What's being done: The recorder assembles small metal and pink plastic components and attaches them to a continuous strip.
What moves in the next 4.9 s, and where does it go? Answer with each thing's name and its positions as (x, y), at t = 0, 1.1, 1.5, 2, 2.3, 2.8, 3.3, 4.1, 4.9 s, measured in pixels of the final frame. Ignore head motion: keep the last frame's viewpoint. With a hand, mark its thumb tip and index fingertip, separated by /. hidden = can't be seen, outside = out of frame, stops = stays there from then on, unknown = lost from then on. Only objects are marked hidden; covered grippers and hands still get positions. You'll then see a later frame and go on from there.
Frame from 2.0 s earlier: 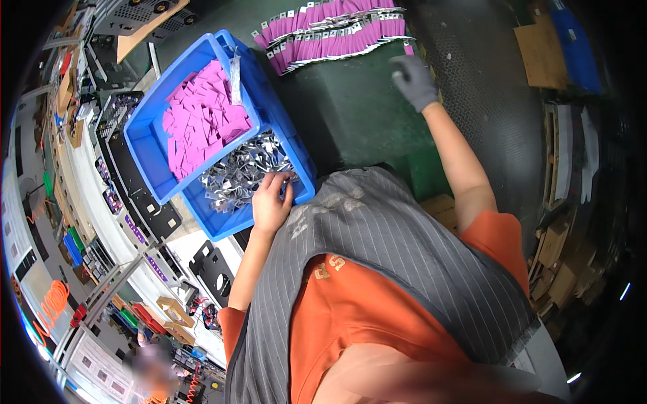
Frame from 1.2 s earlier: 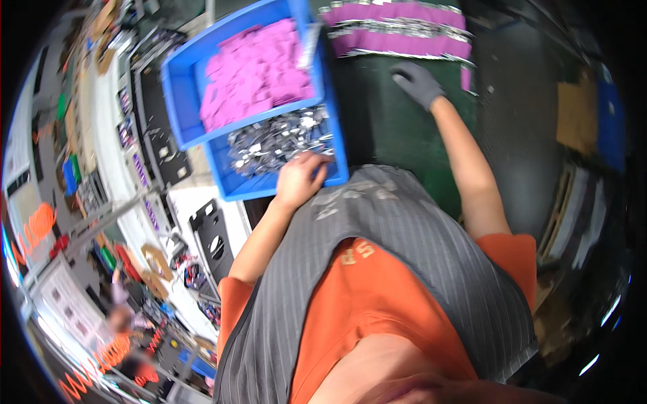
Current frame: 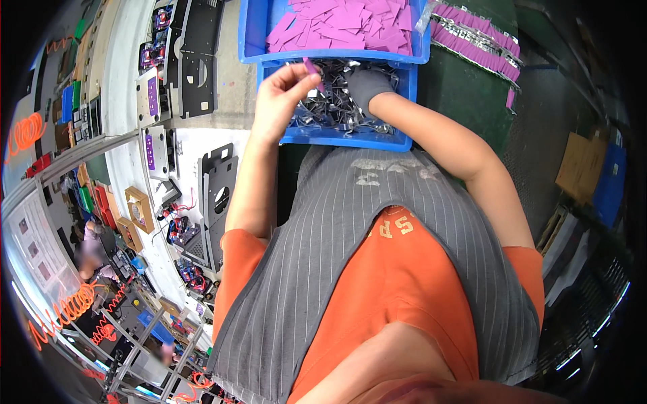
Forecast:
bent metal bracket: hidden (417, 139) (435, 150) (450, 115) (509, 103) stops
pink plastic sleeve: (312, 73) (361, 115) (377, 122) (446, 104) (509, 100) stops
bent metal bracket: hidden hidden hidden hidden hidden hidden hidden (374, 95) (460, 110)
left hand: (320, 79)/(320, 72) (364, 122)/(360, 108) (373, 128)/(373, 113) (400, 123)/(405, 109) (375, 132)/(380, 127) (380, 130)/(384, 128) (367, 123)/(373, 119) (358, 21)/(340, 14) (383, 91)/(390, 70)
right hand: (364, 85)/(356, 71) (448, 136)/(436, 127) (458, 149)/(445, 141) (454, 122)/(451, 112) (504, 115)/(506, 111) (505, 99)/(518, 96) (368, 119)/(367, 111) (377, 108)/(357, 84) (477, 129)/(465, 98)

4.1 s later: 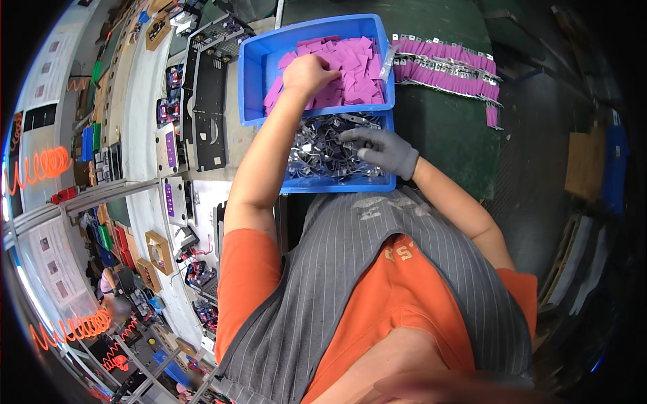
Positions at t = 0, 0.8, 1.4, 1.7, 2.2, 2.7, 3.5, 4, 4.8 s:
bent metal bracket: (356, 144) (403, 148) (411, 132) (481, 126) (490, 119) stops
pink plastic sleeve: hidden (363, 130) (408, 124) (482, 121) (489, 115) (485, 117) stops
pink plastic sleeve: hidden hidden hidden hidden hidden hidden hidden (297, 122) (367, 167)
left hand: (342, 76)/(326, 70) (360, 141)/(362, 122) (372, 141)/(381, 134) (360, 170)/(365, 165) (371, 176)/(375, 173) (360, 184)/(365, 181) (310, 70)/(305, 64) (300, 118)/(294, 124) (368, 172)/(372, 157)
right hand: (364, 154)/(345, 135) (438, 159)/(423, 134) (429, 147)/(426, 137) (488, 135)/(490, 130) (491, 124)/(497, 119) (369, 141)/(371, 132) (377, 153)/(374, 146) (369, 153)/(372, 150) (420, 168)/(407, 168)

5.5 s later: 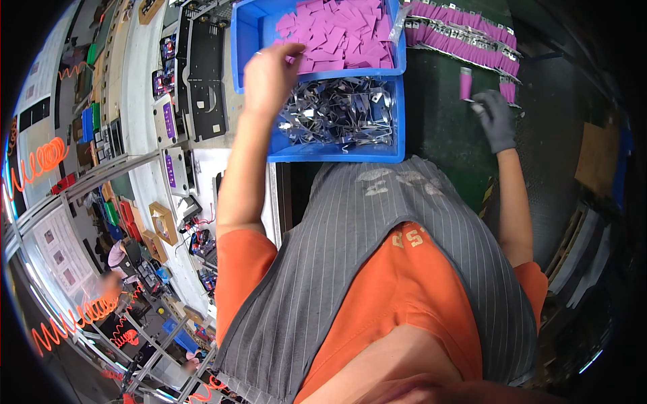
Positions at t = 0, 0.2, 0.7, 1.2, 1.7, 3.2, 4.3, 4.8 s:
bent metal bracket: (466, 93) (496, 96) stops
pink plastic sleeve: (465, 86) (497, 92) stops
pink plastic sleeve: hidden hidden hidden hidden hidden (314, 20) (367, 105) (393, 126)
left hand: (305, 56)/(305, 48) (277, 50)/(270, 46) (305, 47)/(301, 39) (304, 41)/(298, 36) (355, 18)/(324, 10) (321, 15)/(322, 10) (374, 109)/(372, 98) (395, 138)/(404, 125)
right hand: (477, 106)/(479, 98) (501, 108)/(504, 101) (375, 126)/(369, 114) (380, 122)/(373, 105) (382, 133)/(372, 113) (368, 118)/(357, 111) (446, 145)/(432, 132) (423, 121)/(415, 109)

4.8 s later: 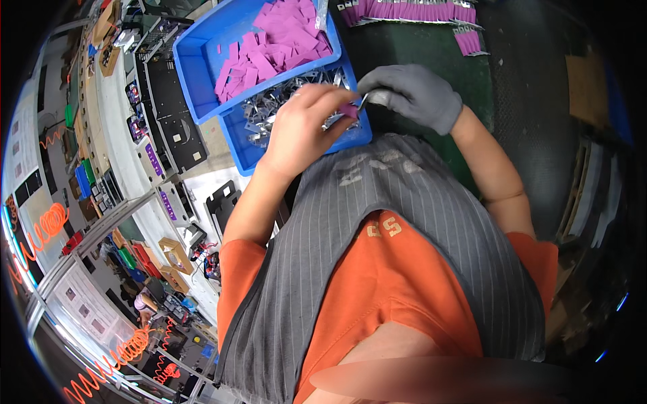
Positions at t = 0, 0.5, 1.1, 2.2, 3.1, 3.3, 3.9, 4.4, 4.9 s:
bent metal bracket: (361, 105) (364, 111) (454, 55) hidden hidden (456, 47) stops
pink plastic sleeve: (348, 111) (350, 98) (452, 50) hidden hidden (454, 43) stops
bent metal bracket: hidden hidden hidden hidden hidden hidden (316, 107) (330, 119) (359, 81)
pink plastic sleeve: hidden hidden hidden hidden hidden hidden (244, 62) (314, 102) (351, 70)
left hand: (353, 123)/(357, 107) (355, 105)/(369, 97) (359, 120)/(359, 105) (377, 121)/(381, 113) (279, 120)/(280, 111) (269, 51)/(266, 42) (252, 59)/(264, 53) (319, 109)/(315, 86) (314, 110)/(310, 102)
right hand: (376, 97)/(366, 88) (395, 116)/(388, 100) (469, 66)/(468, 59) (337, 78)/(322, 68) (336, 124)/(337, 111) (340, 135)/(339, 126) (370, 103)/(356, 102) (396, 116)/(375, 115) (393, 90)/(391, 77)

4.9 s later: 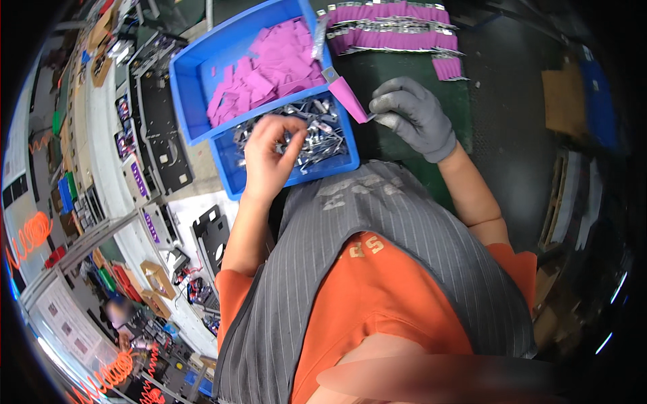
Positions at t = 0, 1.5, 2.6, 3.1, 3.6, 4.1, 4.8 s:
bent metal bracket: (355, 109) (426, 76) hidden hidden hidden hidden hidden
pink plastic sleeve: (348, 99) (424, 72) hidden hidden hidden hidden hidden
bent metal bracket: hidden hidden (326, 135) (334, 137) (337, 128) (387, 82) (434, 73)
pink plastic sleeve: hidden hidden (277, 128) (313, 139) (327, 118) (383, 75) (433, 69)
left hand: (306, 136)/(303, 128) (246, 88)/(248, 79) (286, 139)/(281, 117) (312, 146)/(316, 125) (289, 132)/(283, 114) (321, 132)/(324, 117) (333, 167)/(336, 158)
right hand: (383, 118)/(380, 105) (324, 134)/(319, 127) (381, 129)/(363, 117) (355, 109)/(335, 105) (378, 121)/(362, 112) (410, 93)/(405, 85) (432, 79)/(432, 71)

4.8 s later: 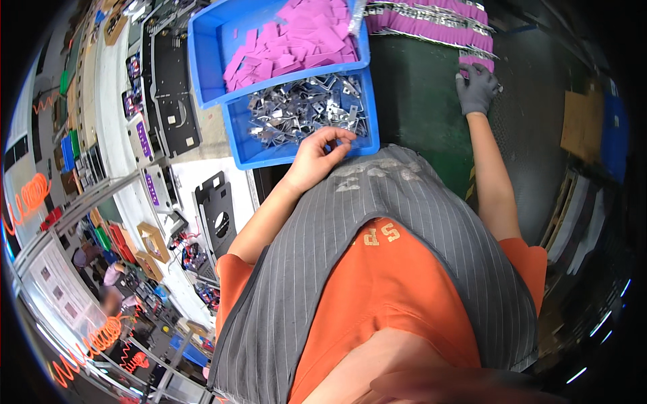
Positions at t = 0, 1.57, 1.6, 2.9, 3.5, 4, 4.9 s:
bent metal bracket: hidden (321, 112) (321, 112) (381, 110) (376, 114) (366, 107) (363, 107)
pink plastic sleeve: hidden hidden hidden (331, 97) (336, 102) (350, 87) (354, 92)
left hand: (350, 147)/(354, 139) (329, 46)/(322, 37) (340, 54)/(331, 45) (337, 111)/(334, 86) (342, 112)/(339, 86) (323, 93)/(330, 72) (344, 92)/(368, 86)
right hand: (460, 75)/(461, 67) (335, 118)/(322, 117) (336, 122)/(321, 119) (424, 120)/(402, 85) (415, 113)/(394, 83) (390, 114)/(380, 100) (394, 117)/(384, 105)

